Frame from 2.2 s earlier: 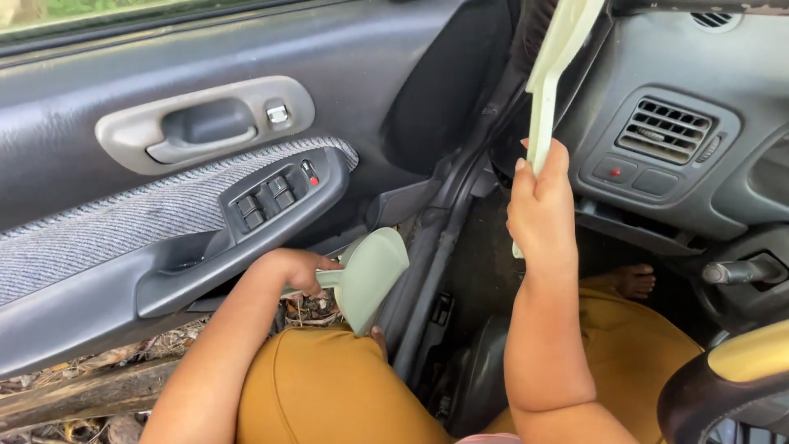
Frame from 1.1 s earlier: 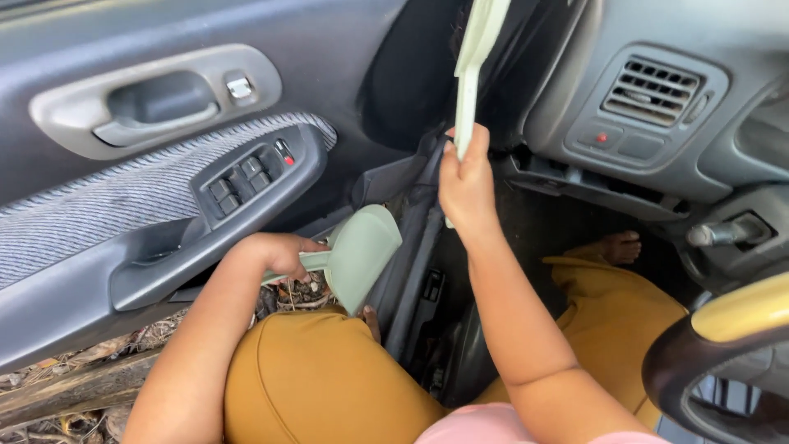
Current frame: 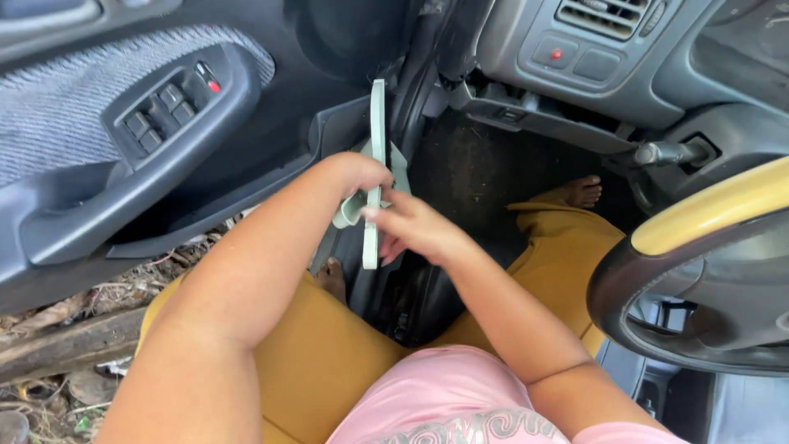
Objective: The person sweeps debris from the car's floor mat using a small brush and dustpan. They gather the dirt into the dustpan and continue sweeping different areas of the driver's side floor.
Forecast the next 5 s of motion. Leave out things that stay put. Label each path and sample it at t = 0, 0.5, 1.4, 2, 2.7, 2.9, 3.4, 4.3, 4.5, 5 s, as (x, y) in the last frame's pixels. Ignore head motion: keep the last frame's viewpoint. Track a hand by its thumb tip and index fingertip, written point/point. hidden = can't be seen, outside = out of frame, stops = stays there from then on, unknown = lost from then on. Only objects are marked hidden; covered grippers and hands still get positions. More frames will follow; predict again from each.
pale green dustpan: (367, 187) (381, 195) (373, 188) (389, 192) (376, 188) (370, 190) (372, 189) (373, 193) (375, 199) (361, 205)
pale green hand brush: (375, 170) (376, 193) (365, 179) (384, 177) (372, 176) (364, 178) (364, 180) (361, 184) (359, 191) (345, 197)
loose gray dashboard panel: (540, 123) (561, 116) (542, 106) (536, 103) (545, 117) (545, 117) (547, 118) (551, 108) (552, 103) (546, 116)
left hand: (393, 195)/(379, 186) (392, 207)/(367, 187) (374, 193)/(359, 184) (391, 192)/(379, 184) (378, 193)/(363, 183) (370, 195)/(355, 186) (370, 194)/(356, 185) (369, 201)/(355, 191) (366, 205)/(355, 197) (351, 213)/(342, 206)
right hand: (368, 215)/(373, 202) (507, 80)/(508, 79) (470, 89)/(496, 87) (466, 80)/(491, 85) (525, 136)/(537, 129) (544, 130)/(543, 122) (551, 105)/(542, 108) (581, 125)/(602, 127) (572, 113)/(601, 122) (566, 123)/(592, 146)

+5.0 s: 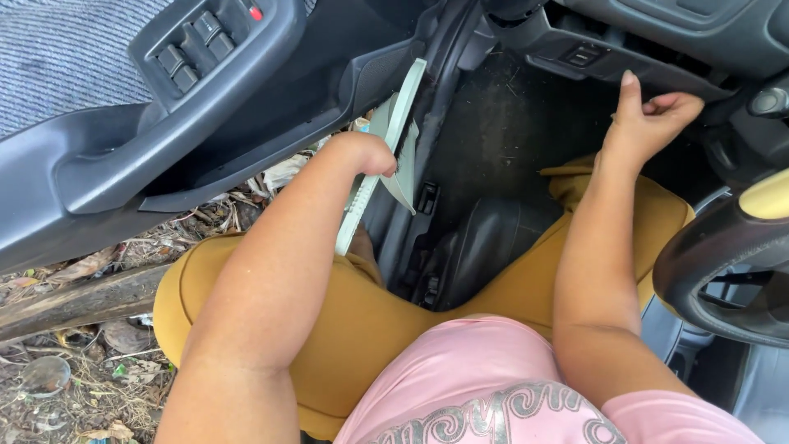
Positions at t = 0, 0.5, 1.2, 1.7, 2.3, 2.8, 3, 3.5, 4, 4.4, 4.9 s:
pale green dustpan: (398, 164) (416, 156) (436, 149) (463, 115) (448, 117) (434, 116) (425, 128) (437, 86) (470, 68) (470, 72) (451, 88)
pale green hand brush: (382, 154) (407, 151) (433, 136) (482, 141) (539, 116) (595, 135) (598, 175) (572, 156) (511, 171) (536, 192) (525, 199)
left hand: (389, 171)/(377, 164) (414, 170)/(398, 161) (438, 153)/(427, 146) (482, 146)/(478, 151) (450, 149)/(432, 146) (407, 150)/(408, 138) (396, 155)/(388, 139) (411, 144)/(399, 120) (428, 110)/(422, 84) (438, 123)/(428, 98) (431, 126)/(411, 118)
right hand: (633, 76)/(662, 103) (562, 85)/(567, 89) (549, 87)/(562, 82) (494, 185)/(485, 191) (563, 168)/(561, 148) (619, 155)/(619, 163) (610, 190)/(608, 188) (586, 201)/(592, 193) (554, 192)/(551, 186) (574, 198)/(568, 197) (563, 204)/(558, 204)

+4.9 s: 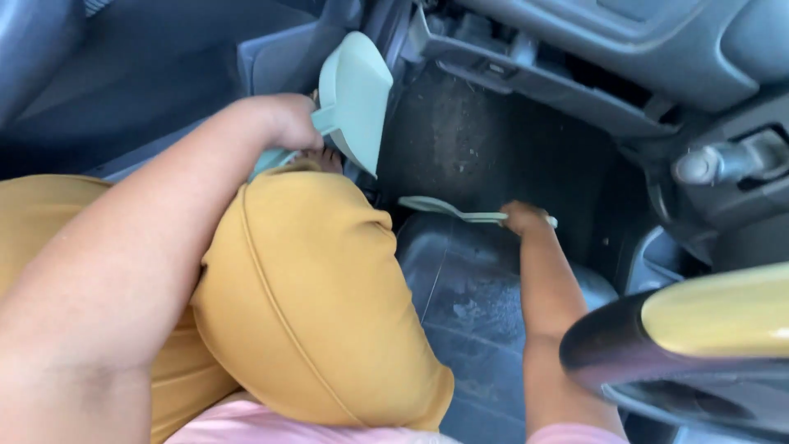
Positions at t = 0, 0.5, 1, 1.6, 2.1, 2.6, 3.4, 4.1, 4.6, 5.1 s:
pale green dustpan: (354, 101) (357, 97) (355, 92) (355, 91) (353, 99) (357, 97) (339, 99) (353, 93) (351, 90) (347, 87)
pale green hand brush: (464, 215) (453, 207) (434, 198) (433, 186) (441, 167) (474, 152) (426, 123) (454, 106) stops
left hand: (327, 146)/(310, 133) (328, 146)/(322, 140) (327, 143)/(324, 144) (327, 144)/(328, 144) (335, 144)/(316, 138) (340, 146)/(325, 144) (331, 162)/(309, 144) (335, 139)/(326, 137) (331, 139)/(324, 136) (328, 139)/(323, 134)
right hand: (502, 223)/(497, 222) (491, 214)/(489, 216) (468, 215)/(471, 210) (475, 207)/(476, 217) (469, 200)/(471, 206) (477, 182)/(483, 189) (427, 151)/(424, 161) (452, 116)/(451, 111) (448, 126)/(449, 121) (449, 126)/(457, 117)

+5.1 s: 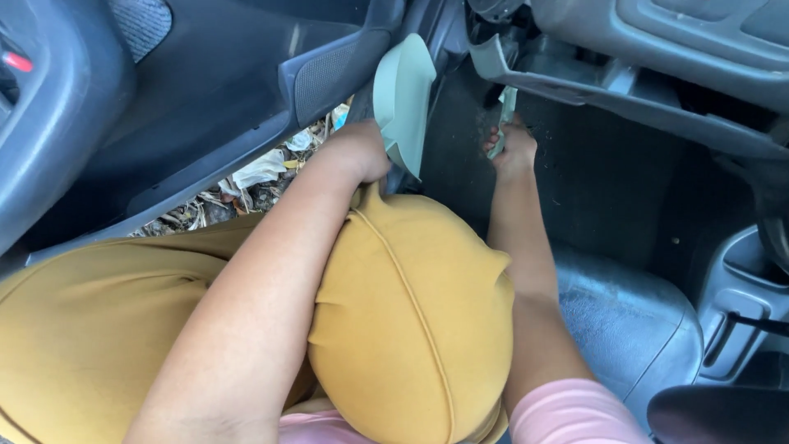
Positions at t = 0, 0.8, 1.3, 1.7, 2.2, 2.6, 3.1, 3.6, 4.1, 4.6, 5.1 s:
pale green dustpan: (402, 105) (388, 115) (392, 111) (399, 116) (398, 115) (393, 115) (389, 116) (390, 116) (394, 117) stops
pale green hand brush: (508, 101) (493, 87) (481, 82) (499, 110) (496, 100) (502, 108) (496, 100) (471, 92) (474, 112) (474, 108) (488, 99)
left hand: (382, 164)/(375, 155) (372, 176)/(360, 168) (379, 183)/(356, 158) (381, 186)/(363, 153) (371, 178)/(361, 150) (373, 190)/(357, 153) (368, 185)/(348, 152) (372, 192)/(355, 154) (374, 190)/(356, 156) (372, 187)/(360, 167) (378, 186)/(361, 150)
right hand: (504, 124)/(512, 112) (497, 117)/(499, 111) (482, 110)/(490, 96) (496, 135)/(493, 132) (493, 124)/(495, 116) (504, 131)/(502, 131) (501, 127)/(504, 118) (492, 108)/(473, 105) (476, 99)/(474, 95) (480, 92)/(481, 88) (492, 106)/(497, 96)

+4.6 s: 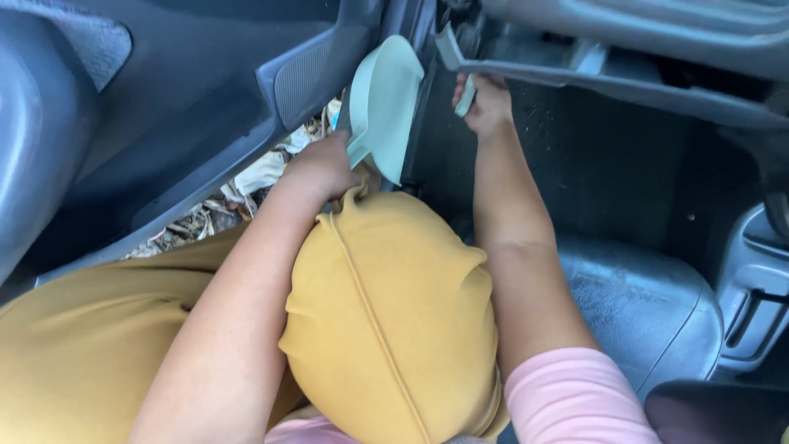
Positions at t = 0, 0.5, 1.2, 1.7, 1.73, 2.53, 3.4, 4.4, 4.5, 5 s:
pale green dustpan: (383, 107) (386, 102) (379, 102) (383, 100) (381, 101) (375, 120) (374, 124) (374, 114) (375, 115) (370, 123)
pale green hand brush: (469, 89) (484, 78) (471, 80) (463, 77) (462, 76) (520, 108) (494, 101) (506, 92) (509, 93) (516, 90)
left hand: (364, 177)/(352, 158) (370, 176)/(352, 141) (357, 177)/(342, 141) (367, 179)/(352, 146) (365, 179)/(350, 147) (343, 193)/(334, 153) (348, 198)/(341, 163) (345, 194)/(339, 154) (347, 193)/(342, 155) (346, 194)/(335, 155)
right hand: (473, 72)/(475, 67) (489, 85)/(493, 74) (479, 82)/(475, 82) (479, 96)/(472, 106) (474, 98)/(470, 108) (530, 143)/(529, 143) (516, 139)/(515, 131) (506, 118)/(504, 121) (508, 131)/(510, 130) (498, 113)/(497, 122)

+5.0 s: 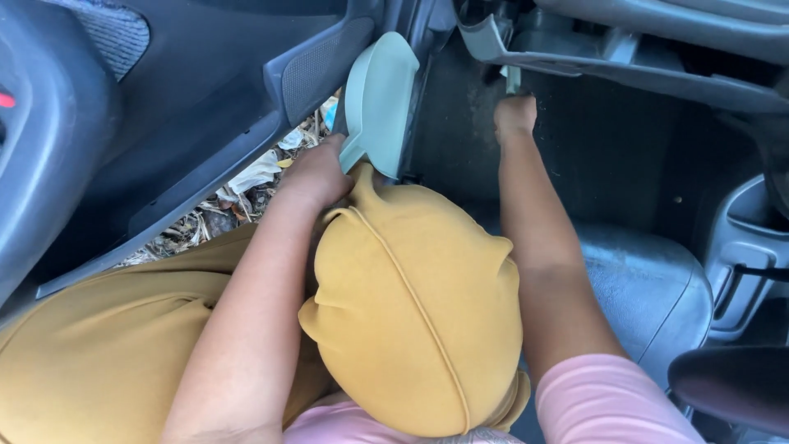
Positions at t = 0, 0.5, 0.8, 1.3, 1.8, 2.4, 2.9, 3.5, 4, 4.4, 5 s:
pale green hand brush: (512, 74) (504, 70) (479, 67) (468, 102) (466, 120) (486, 120) (481, 170) (514, 175) (493, 186) (506, 184) (495, 183)
left hand: (357, 177)/(342, 139) (354, 179)/(341, 143) (355, 180)/(342, 146) (352, 182)/(341, 142) (356, 190)/(346, 150) (347, 191)/(340, 148) (347, 185)/(335, 143) (348, 187)/(334, 146) (349, 188)/(334, 143) (349, 186)/(336, 143) (343, 185)/(339, 145)
right hand: (494, 98)/(493, 107) (496, 99)/(493, 106) (497, 106)/(502, 108) (482, 139)/(485, 137) (492, 150)/(493, 148) (514, 152)/(514, 151) (535, 182)/(532, 178) (567, 193)/(560, 182) (549, 198)/(543, 187) (570, 203)/(560, 189) (550, 194)/(550, 190)

